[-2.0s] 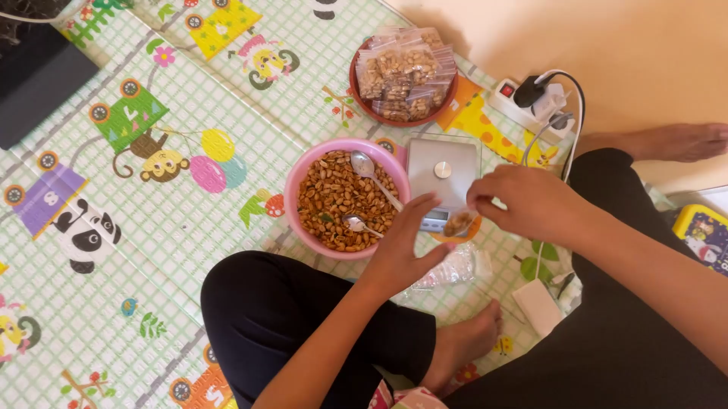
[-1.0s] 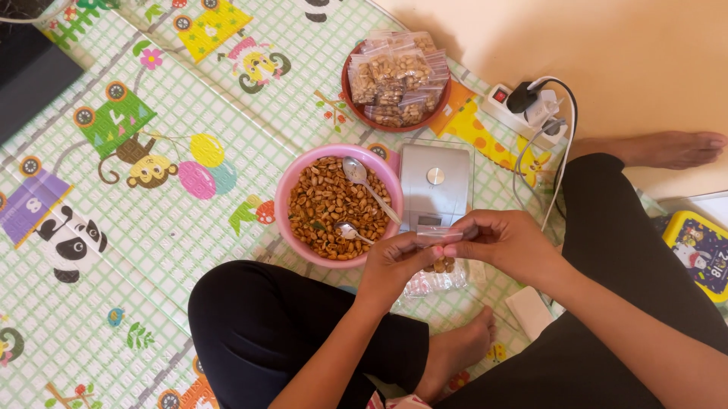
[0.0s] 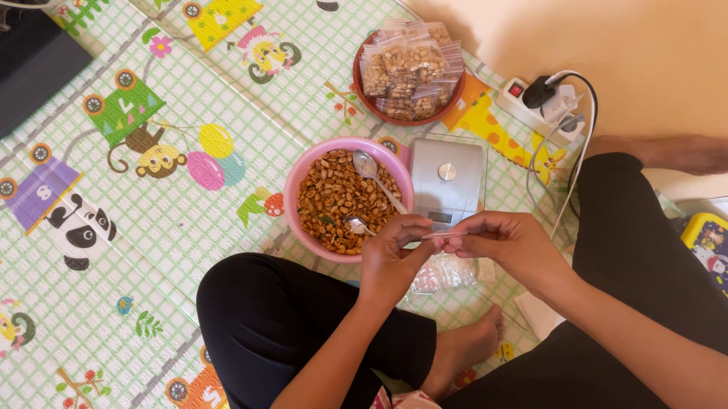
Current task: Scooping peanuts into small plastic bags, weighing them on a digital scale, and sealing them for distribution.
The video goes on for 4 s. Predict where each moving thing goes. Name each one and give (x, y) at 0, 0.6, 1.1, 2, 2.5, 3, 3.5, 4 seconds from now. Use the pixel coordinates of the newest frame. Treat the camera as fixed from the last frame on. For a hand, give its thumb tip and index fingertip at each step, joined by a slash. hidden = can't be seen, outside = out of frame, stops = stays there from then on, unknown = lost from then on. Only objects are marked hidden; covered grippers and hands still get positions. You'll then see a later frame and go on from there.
small zip bag of peanuts: (440, 241) (441, 243) (445, 242) (443, 246) (446, 245) (456, 237) (441, 215) (419, 100)
left hand: (438, 243)/(429, 225) (436, 240)/(434, 231) (439, 242)/(436, 233) (446, 245)/(443, 235) (440, 240)/(441, 233) (441, 232)/(441, 226) (426, 216)/(427, 211) (411, 95)/(412, 97)
right hand: (453, 244)/(452, 237) (452, 241)/(453, 234) (455, 243)/(457, 235) (456, 246)/(452, 237) (463, 244)/(461, 239) (478, 236)/(477, 230) (548, 307)/(530, 268) (545, 302)/(538, 290)

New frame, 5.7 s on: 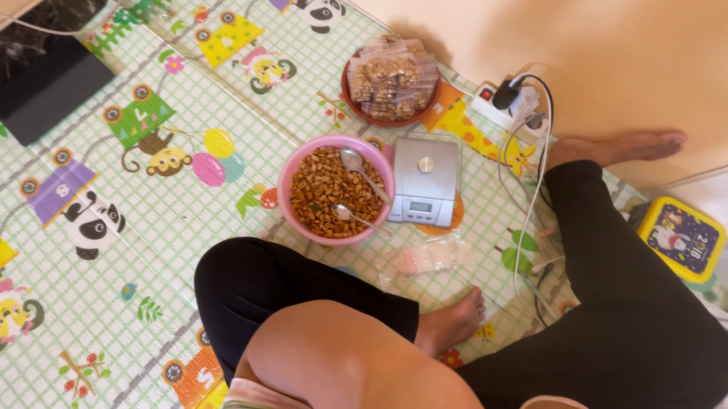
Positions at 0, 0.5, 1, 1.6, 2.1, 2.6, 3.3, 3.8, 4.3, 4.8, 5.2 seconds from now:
small zip bag of peanuts: hidden hidden hidden hidden hidden hidden hidden hidden (401, 113) (377, 232) (336, 229)
right hand: (614, 126)/(671, 132) (621, 154)/(668, 163) (609, 170)/(662, 183) (629, 178)/(667, 187) (609, 171)/(668, 187) (638, 175)/(664, 172) (572, 168)/(633, 172) (404, 141)/(402, 124) (405, 112)/(395, 105) (389, 235)/(393, 232) (341, 241)/(345, 223)

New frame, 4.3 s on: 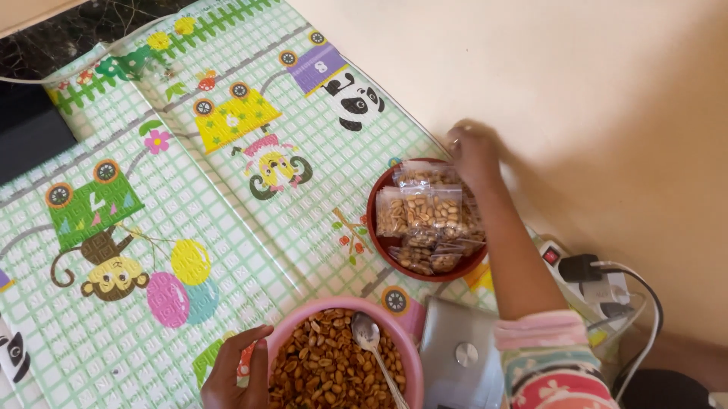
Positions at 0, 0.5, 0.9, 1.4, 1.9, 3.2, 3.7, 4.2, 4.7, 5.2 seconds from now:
small zip bag of peanuts: (454, 148) (419, 275) (381, 274) (378, 261) (379, 263) (395, 262) (451, 220) (446, 179) (435, 181) (435, 179)
left hand: (261, 350)/(267, 336) (315, 299)/(317, 285) (374, 287)/(379, 271) (380, 274)/(382, 255) (383, 276)/(382, 255) (389, 288)/(389, 266) (378, 267)/(371, 249) (373, 257)/(373, 246) stops
right hand: (458, 147)/(449, 138) (434, 281)/(436, 277) (385, 287)/(387, 265) (395, 283)/(396, 268) (392, 283)/(394, 266) (402, 276)/(401, 260) (457, 222)/(462, 221) (454, 182)/(444, 175) (440, 186)/(438, 184) (440, 187)/(441, 179)

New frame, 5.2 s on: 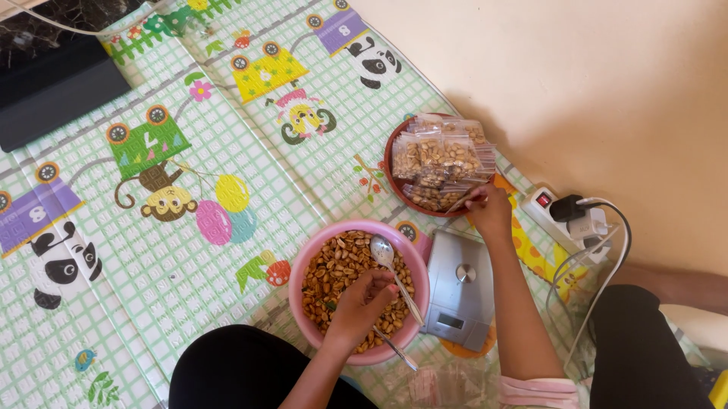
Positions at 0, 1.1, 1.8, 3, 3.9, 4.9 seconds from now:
small zip bag of peanuts: (466, 198) (456, 200) (451, 198) hidden hidden hidden
right hand: (470, 208)/(473, 198) (468, 216)/(464, 214) (456, 226)/(446, 208) (412, 226)/(413, 196) (417, 224)/(420, 203) (456, 215)/(446, 207)

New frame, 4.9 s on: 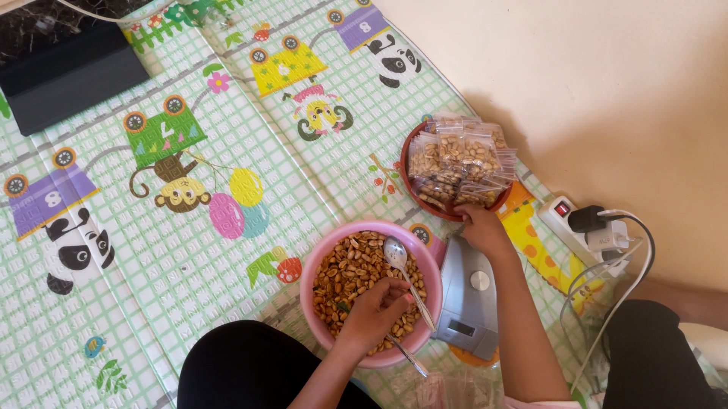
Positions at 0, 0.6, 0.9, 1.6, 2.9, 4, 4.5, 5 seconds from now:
clear pack of empty zip bags: (452, 392) (452, 392) (452, 392) (452, 392) (469, 408) (468, 398) (469, 400) (474, 400)
left hand: (408, 302)/(411, 291) (408, 302)/(411, 291) (408, 300)/(411, 291) (405, 299)/(408, 289) outside (422, 385)/(443, 370) (425, 378)/(443, 373) (434, 395)/(453, 371)
right hand: (469, 220)/(458, 211) (439, 212)/(438, 202) (449, 209)/(448, 202) (469, 234)/(470, 225) (509, 374)/(517, 364) (491, 394)/(496, 385) (487, 406)/(490, 395) (482, 392)/(488, 378)

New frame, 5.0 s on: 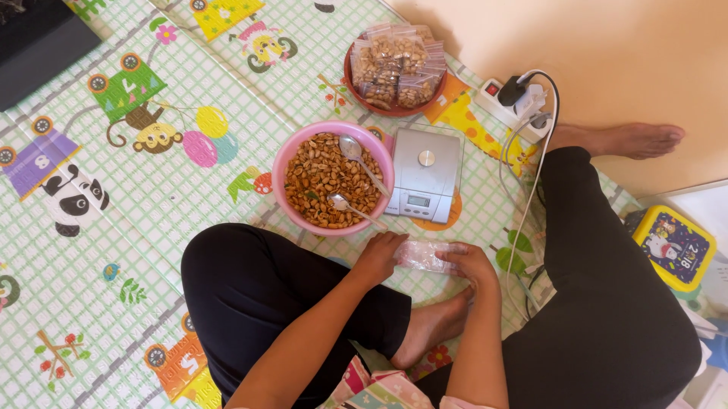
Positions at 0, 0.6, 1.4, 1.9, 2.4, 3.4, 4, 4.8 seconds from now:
clear pack of empty zip bags: (428, 256) (476, 240) (413, 253) (418, 251) stops
left hand: (395, 258)/(407, 237) (404, 272)/(403, 230) (382, 277)/(371, 227) (400, 250)/(387, 250) (400, 254)/(394, 252) (417, 281)/(418, 275) (413, 277)/(414, 272) (417, 271)/(401, 245)
right hand: (438, 256)/(444, 247) (500, 241)/(510, 232) (428, 253)/(435, 246) (435, 251)/(446, 237) (434, 249)/(442, 240) (427, 286)/(423, 278) (419, 282)/(420, 276) (434, 275)/(435, 271)

